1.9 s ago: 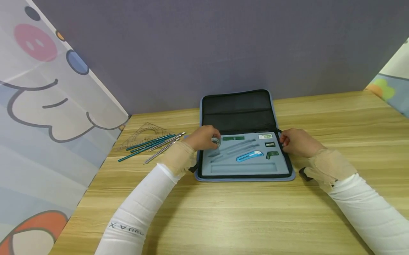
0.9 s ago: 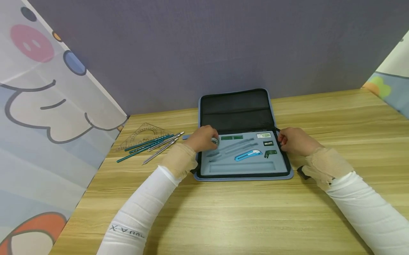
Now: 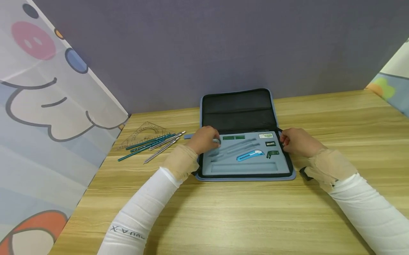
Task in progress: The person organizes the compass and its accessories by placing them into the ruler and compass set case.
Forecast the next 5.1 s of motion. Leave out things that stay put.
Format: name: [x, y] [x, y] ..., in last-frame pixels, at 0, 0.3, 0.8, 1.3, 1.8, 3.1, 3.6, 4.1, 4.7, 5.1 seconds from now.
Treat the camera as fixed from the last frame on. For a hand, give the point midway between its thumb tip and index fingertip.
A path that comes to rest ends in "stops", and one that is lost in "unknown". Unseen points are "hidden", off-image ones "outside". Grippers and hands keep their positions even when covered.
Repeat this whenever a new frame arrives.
silver metal compass: [162, 151] [162, 151] [162, 151] [162, 151] [162, 151] [170, 144] [172, 144] [177, 142] [200, 138] [218, 143]

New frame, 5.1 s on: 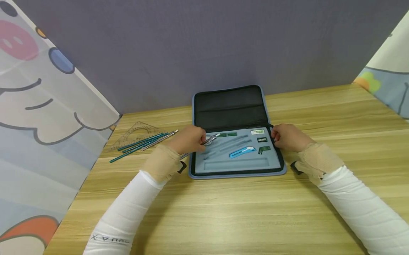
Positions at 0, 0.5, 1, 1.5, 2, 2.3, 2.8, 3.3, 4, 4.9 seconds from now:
silver metal compass: [204, 144] [220, 147] [231, 148] [232, 149] [233, 148] [233, 148] [232, 148] [231, 148] [231, 148] [227, 150]
left hand: [201, 147] [216, 149] [227, 148] [232, 151] [234, 150] [234, 149] [233, 150] [231, 148] [232, 147] [191, 140]

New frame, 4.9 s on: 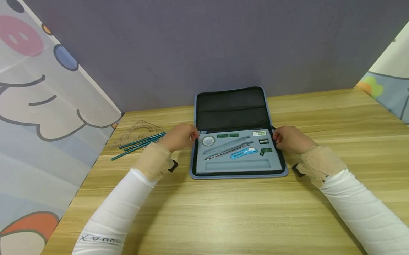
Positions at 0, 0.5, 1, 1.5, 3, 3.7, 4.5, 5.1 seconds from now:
silver metal compass: [168, 137] [168, 137] [168, 137] [165, 137] [188, 137] [217, 137] [231, 143] [233, 143]
left hand: [193, 140] [169, 137] [156, 140] [158, 142] [179, 142] [208, 141] [223, 145] [227, 146]

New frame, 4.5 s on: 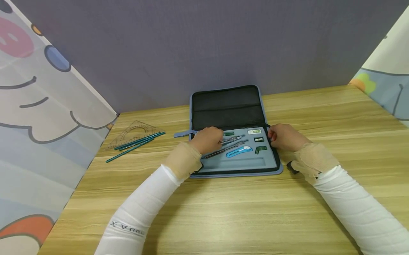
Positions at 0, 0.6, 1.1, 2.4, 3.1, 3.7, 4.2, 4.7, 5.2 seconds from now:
left hand: [219, 145] [222, 145] [223, 145] [221, 144] [225, 144] [215, 138] [180, 138] [147, 145] [125, 151]

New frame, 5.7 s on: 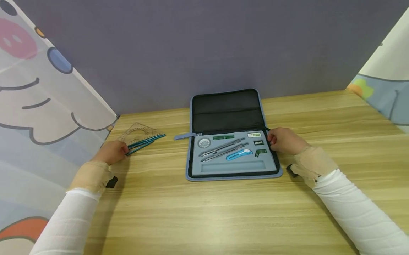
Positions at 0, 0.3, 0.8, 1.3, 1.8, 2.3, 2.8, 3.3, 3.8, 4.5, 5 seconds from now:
teal pencil: [132, 152] [132, 152] [143, 153] [163, 153] [188, 158] [205, 164] [226, 165] [235, 168] stops
left hand: [120, 155] [120, 156] [133, 157] [152, 157] [176, 161] [194, 167] [215, 168] [226, 170] [228, 171] [225, 170] [188, 157]

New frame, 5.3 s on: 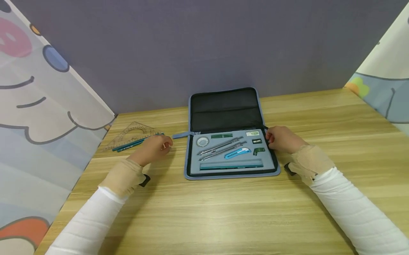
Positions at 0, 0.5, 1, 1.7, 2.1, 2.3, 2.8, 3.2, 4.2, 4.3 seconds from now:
teal pencil: [131, 146] [131, 146] [143, 142] [144, 142] [144, 145] [144, 145] [153, 143] [166, 142] [213, 160] [216, 161]
left hand: [168, 148] [144, 144] [135, 145] [136, 145] [136, 146] [137, 147] [146, 143] [161, 142] [206, 162] [209, 163]

